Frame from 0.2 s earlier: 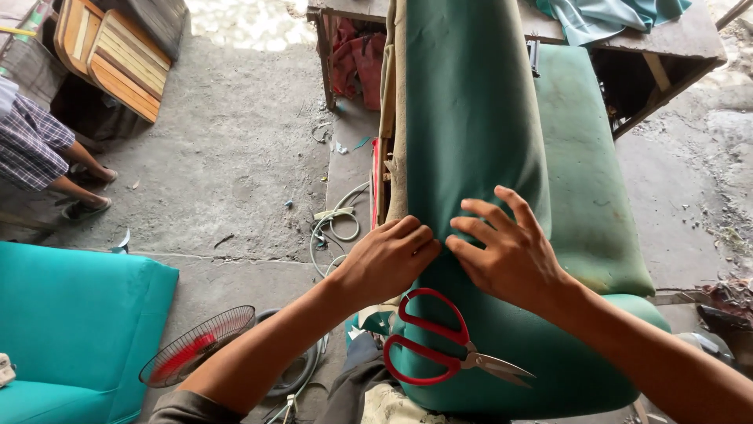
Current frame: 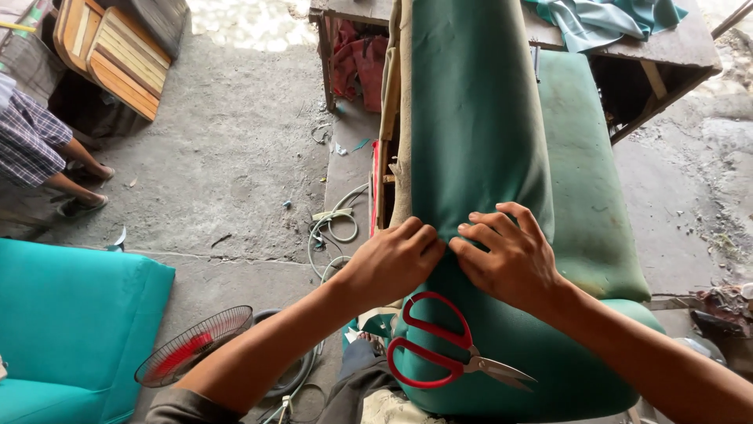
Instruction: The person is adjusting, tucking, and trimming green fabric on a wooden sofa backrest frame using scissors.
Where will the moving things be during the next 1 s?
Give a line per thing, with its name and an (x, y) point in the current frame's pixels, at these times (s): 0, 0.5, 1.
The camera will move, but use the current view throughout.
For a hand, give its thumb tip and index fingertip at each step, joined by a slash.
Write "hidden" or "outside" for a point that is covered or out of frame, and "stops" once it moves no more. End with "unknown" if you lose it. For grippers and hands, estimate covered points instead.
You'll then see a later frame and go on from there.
right hand: (454, 249)/(453, 246) (459, 253)/(449, 246) (503, 262)/(557, 192)

